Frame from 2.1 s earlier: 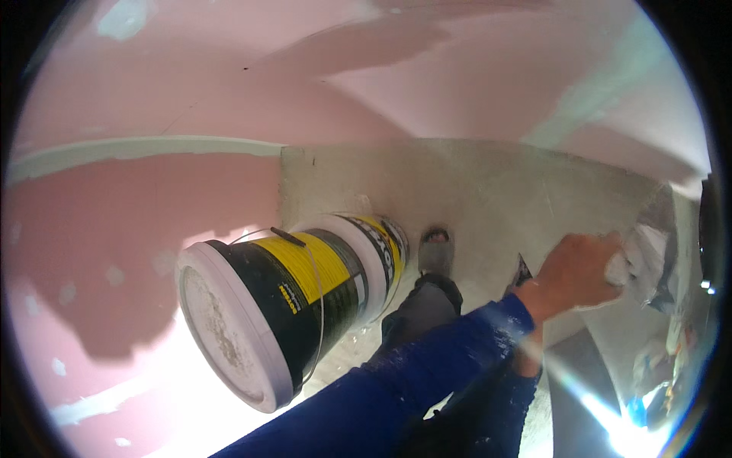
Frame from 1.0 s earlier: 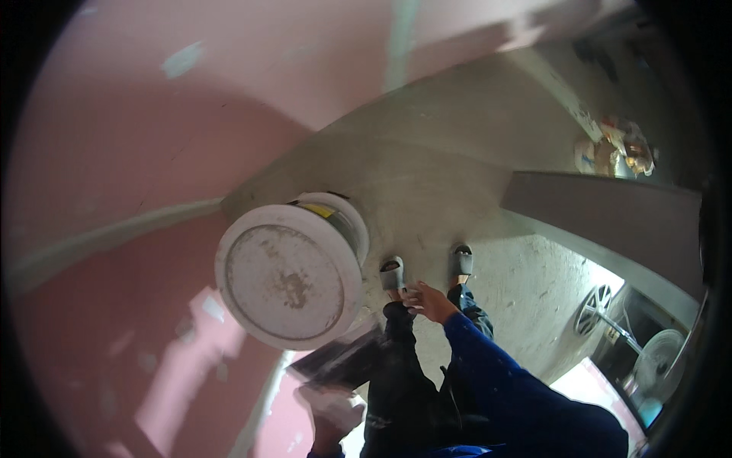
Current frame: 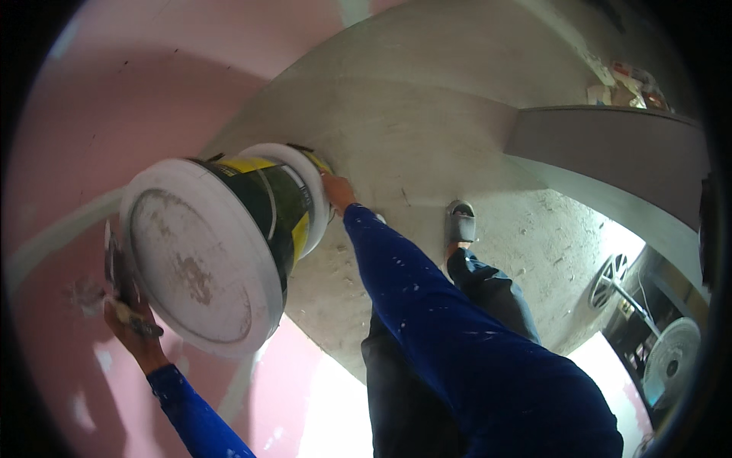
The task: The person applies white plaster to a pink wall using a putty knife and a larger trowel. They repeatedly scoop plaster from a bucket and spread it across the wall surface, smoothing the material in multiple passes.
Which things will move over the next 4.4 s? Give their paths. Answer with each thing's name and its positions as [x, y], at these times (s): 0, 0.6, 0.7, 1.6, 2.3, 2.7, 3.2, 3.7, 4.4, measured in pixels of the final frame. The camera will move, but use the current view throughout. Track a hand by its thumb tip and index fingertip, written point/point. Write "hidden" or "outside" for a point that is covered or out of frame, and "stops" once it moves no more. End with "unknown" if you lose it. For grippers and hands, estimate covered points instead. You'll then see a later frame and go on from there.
stack of two green and yellow buckets: [229, 235] [324, 266] [350, 276] [421, 293] [484, 248] stops
putty knife loaded with white plaster: [94, 300] [139, 305] [163, 327] [269, 376] [291, 378] outside outside [85, 375] [38, 241]
dark rectangular scraper blade: [117, 266] [193, 275] [222, 294] [335, 353] [332, 364] outside hidden hidden [240, 235]
left hand: [104, 302]/[113, 274] [162, 326]/[173, 306] [197, 354]/[203, 323] [315, 406]/[317, 391] [328, 409]/[332, 393] outside outside [116, 421]/[111, 377] [34, 251]/[47, 225]
right hand: [319, 171]/[323, 183] [401, 220]/[390, 225] [418, 229]/[406, 237] [468, 244]/[464, 251] [599, 308]/[589, 317] outside unknown

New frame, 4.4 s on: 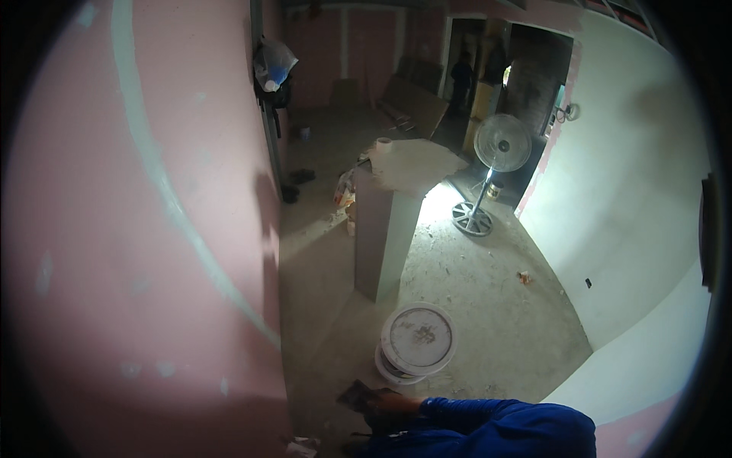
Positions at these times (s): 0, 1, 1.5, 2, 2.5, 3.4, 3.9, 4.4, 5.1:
putty knife loaded with white plaster: [302, 447] outside outside outside [320, 437] [305, 437] outside outside outside
dark rectangular scraper blade: [357, 397] [331, 377] [338, 379] [370, 419] [292, 394] [303, 409] [306, 438] outside outside
left hand: [307, 440]/[302, 441] [302, 399]/[297, 405] outside outside [330, 444]/[324, 445] [318, 445]/[309, 444] outside outside outside
right hand: [371, 408]/[366, 404] [346, 381]/[342, 380] [346, 377]/[359, 383] [371, 412]/[384, 411] [293, 392]/[288, 394] [312, 408]/[311, 417] [299, 433]/[297, 437] outside/[291, 457] [291, 457]/[287, 457]

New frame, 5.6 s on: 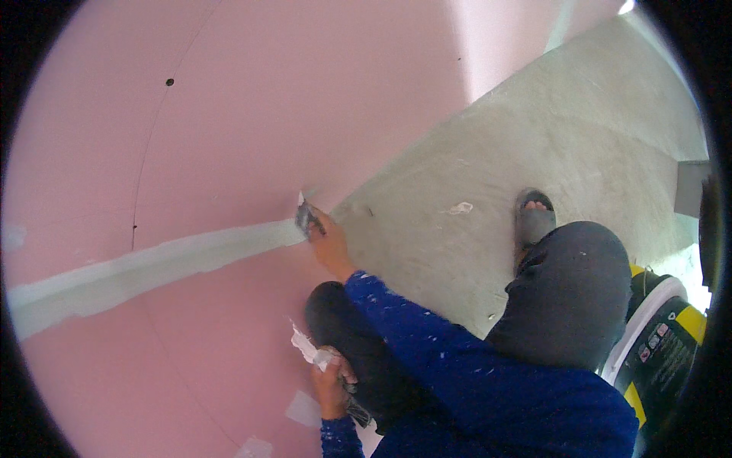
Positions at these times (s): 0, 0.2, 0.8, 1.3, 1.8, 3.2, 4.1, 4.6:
putty knife loaded with white plaster: [309, 349] [311, 350] [313, 347] [314, 345] [322, 338] [337, 318] stops
dark rectangular scraper blade: [307, 216] [324, 209] [348, 191] [301, 222] [222, 250] [254, 187] [219, 213] [165, 216]
left hand: [335, 357]/[334, 353] [337, 357]/[336, 352] [339, 355]/[338, 350] [342, 353]/[340, 348] [346, 349]/[346, 345] [361, 333]/[358, 326] stops
right hand: [312, 225]/[310, 206] [334, 218]/[320, 202] [351, 196]/[347, 182] [311, 235]/[301, 215] [250, 215]/[237, 216] [260, 207]/[247, 168] [237, 224]/[208, 196] [184, 232]/[150, 203]

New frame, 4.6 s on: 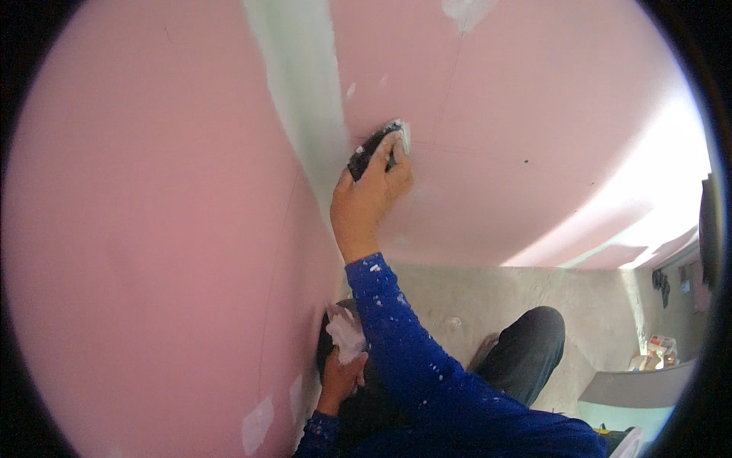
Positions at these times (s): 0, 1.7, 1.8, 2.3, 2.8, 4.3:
putty knife loaded with white plaster: [344, 333] [352, 330] [351, 330] [345, 327] [340, 329] [412, 300]
dark rectangular scraper blade: [375, 149] [390, 159] [411, 160] [521, 196] [505, 197] [586, 183]
left hand: [365, 354]/[360, 349] [365, 354]/[362, 348] [365, 353]/[362, 348] [361, 350]/[357, 346] [358, 352]/[354, 346] [418, 323]/[413, 317]
right hand: [355, 171]/[395, 134] [385, 189]/[390, 154] [412, 179]/[416, 150] [520, 215]/[527, 184] [492, 215]/[508, 181] [572, 197]/[591, 182]

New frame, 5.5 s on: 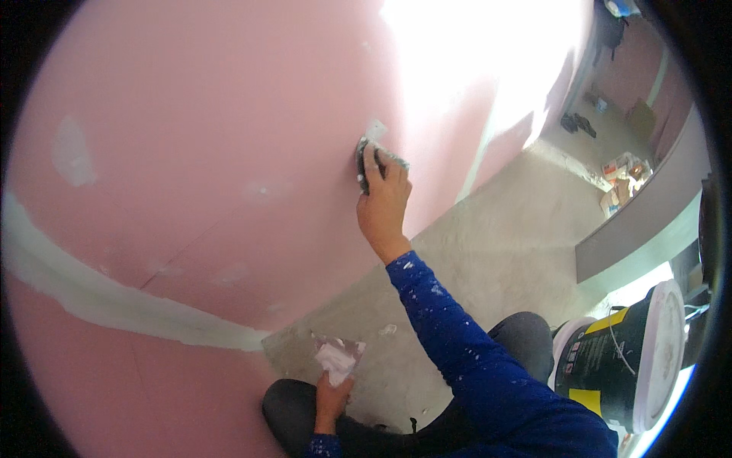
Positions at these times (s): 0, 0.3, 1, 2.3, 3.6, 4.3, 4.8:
putty knife loaded with white plaster: [337, 358] [332, 359] [329, 359] [311, 346] [294, 345] [291, 362] [291, 363]
dark rectangular scraper blade: [375, 165] [393, 140] [409, 148] [363, 155] [415, 199] [375, 184] [376, 185]
left hand: [350, 379]/[344, 373] [347, 379]/[339, 375] [345, 378]/[337, 374] [313, 377]/[292, 361] [300, 374]/[290, 369] [304, 379]/[300, 381] [306, 380]/[304, 383]
right hand: [371, 187]/[370, 149] [381, 166]/[397, 133] [416, 140]/[414, 138] [360, 178]/[363, 145] [421, 200]/[410, 192] [368, 204]/[382, 172] [376, 204]/[382, 174]

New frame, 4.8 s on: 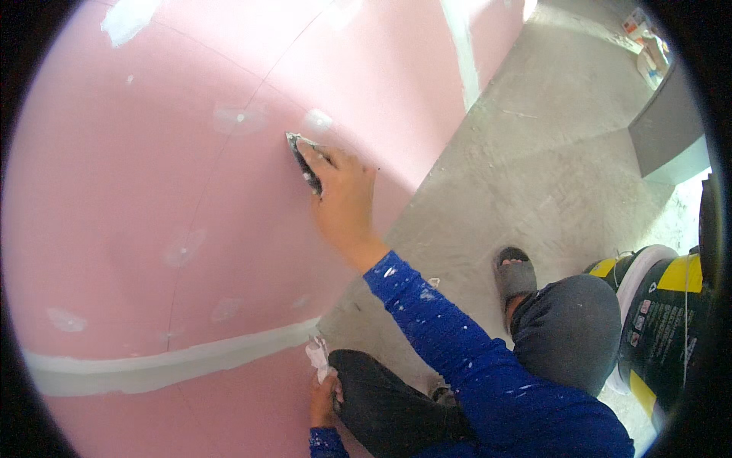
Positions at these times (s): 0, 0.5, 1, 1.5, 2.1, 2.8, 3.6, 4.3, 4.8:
putty knife loaded with white plaster: [318, 357] [321, 358] [318, 359] [318, 354] [316, 355] [319, 356] [318, 366] [318, 363] [350, 307]
dark rectangular scraper blade: [308, 160] [397, 138] [372, 177] [376, 165] [378, 176] [419, 227] [411, 209] [409, 206] [390, 230]
left hand: [335, 372]/[336, 375] [336, 373]/[334, 374] [330, 374]/[328, 374] [334, 369]/[332, 371] [334, 368]/[333, 372] [335, 371]/[335, 371] [336, 381]/[335, 378] [338, 378]/[335, 376] [354, 336]/[340, 312]
right hand: [321, 181]/[306, 145] [394, 130]/[397, 125] [368, 190]/[375, 166] [381, 183]/[381, 158] [387, 176]/[385, 169] [422, 218]/[419, 219] [410, 202]/[410, 200] [413, 194]/[410, 195] [399, 235]/[383, 216]

